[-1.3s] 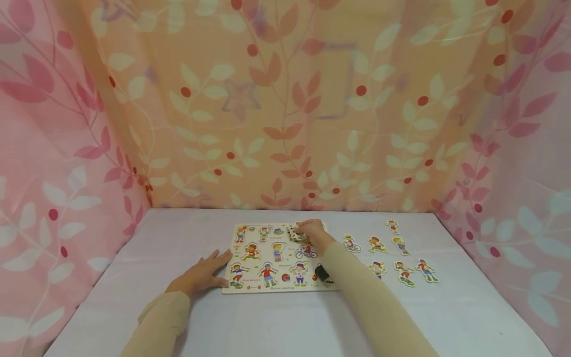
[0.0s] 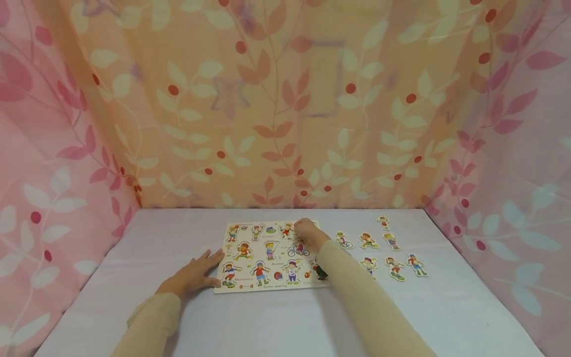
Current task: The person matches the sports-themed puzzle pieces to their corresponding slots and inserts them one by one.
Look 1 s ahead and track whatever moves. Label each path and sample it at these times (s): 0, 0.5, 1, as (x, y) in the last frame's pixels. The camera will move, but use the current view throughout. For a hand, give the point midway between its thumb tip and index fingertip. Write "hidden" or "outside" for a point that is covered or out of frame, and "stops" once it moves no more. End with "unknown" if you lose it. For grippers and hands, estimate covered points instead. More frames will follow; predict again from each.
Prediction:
right hand: (293, 230) (308, 218) unknown

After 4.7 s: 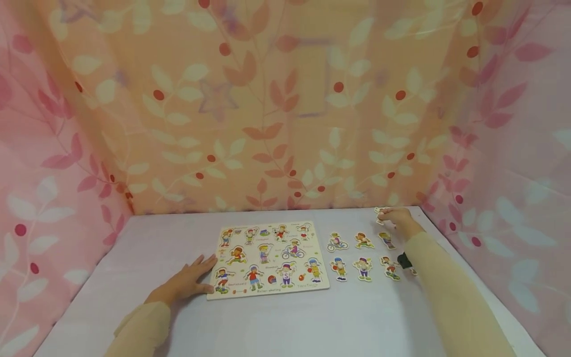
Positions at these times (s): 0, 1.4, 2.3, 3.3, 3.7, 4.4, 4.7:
small red-and-white athlete puzzle piece: (380, 215) (349, 222) (325, 228) (309, 231) stops
right hand: (379, 217) (347, 224) (324, 230) (307, 232) (304, 232) stops

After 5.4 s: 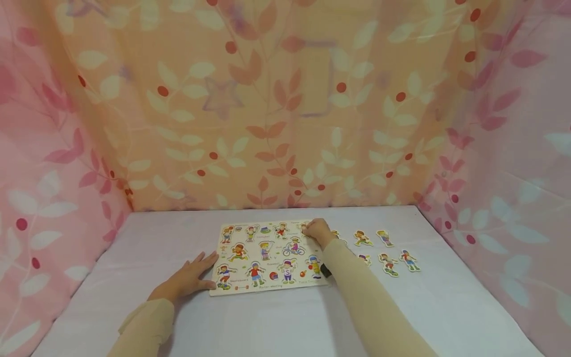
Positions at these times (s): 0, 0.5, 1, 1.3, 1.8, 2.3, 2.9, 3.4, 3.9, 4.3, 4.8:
running child puzzle piece: (362, 238) (362, 238) (362, 238) (362, 238) (362, 238) (361, 238) (361, 238) (361, 238) (357, 235) (348, 237) (338, 237)
right hand: (303, 233) (321, 219) (347, 216) (358, 227) (361, 238) (362, 242) (361, 241) (364, 240) (358, 238) (348, 240) (339, 241)

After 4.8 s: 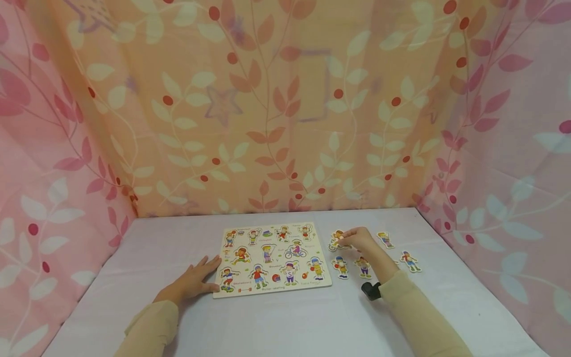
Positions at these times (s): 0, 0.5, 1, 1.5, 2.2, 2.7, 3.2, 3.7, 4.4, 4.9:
running child puzzle piece: (339, 238) (325, 239) (314, 240) (304, 241) (293, 243) (285, 245) (272, 248) (261, 250) (245, 252) (242, 254)
right hand: (340, 243) (324, 243) (313, 244) (302, 245) (290, 247) (281, 250) (270, 253) (257, 255) (241, 257) (238, 260)

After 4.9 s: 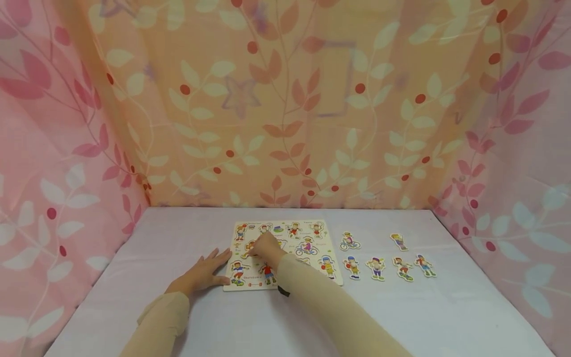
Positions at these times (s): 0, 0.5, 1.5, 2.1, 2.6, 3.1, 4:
right hand: (249, 255) (250, 256) (283, 245) (325, 241) (350, 240) (371, 237) (401, 236)

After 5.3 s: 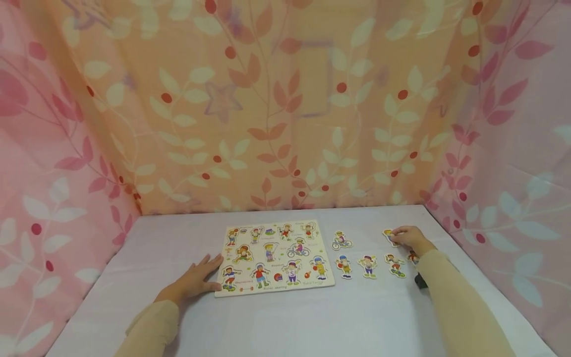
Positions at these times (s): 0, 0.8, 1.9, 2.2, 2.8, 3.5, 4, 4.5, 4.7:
purple-shirted golfer puzzle piece: (392, 237) (397, 237) (369, 237) (361, 237) (343, 234) (321, 236) (303, 243) (287, 247) (282, 248)
right hand: (393, 239) (398, 239) (369, 239) (361, 238) (342, 234) (320, 237) (302, 244) (286, 248) (280, 250)

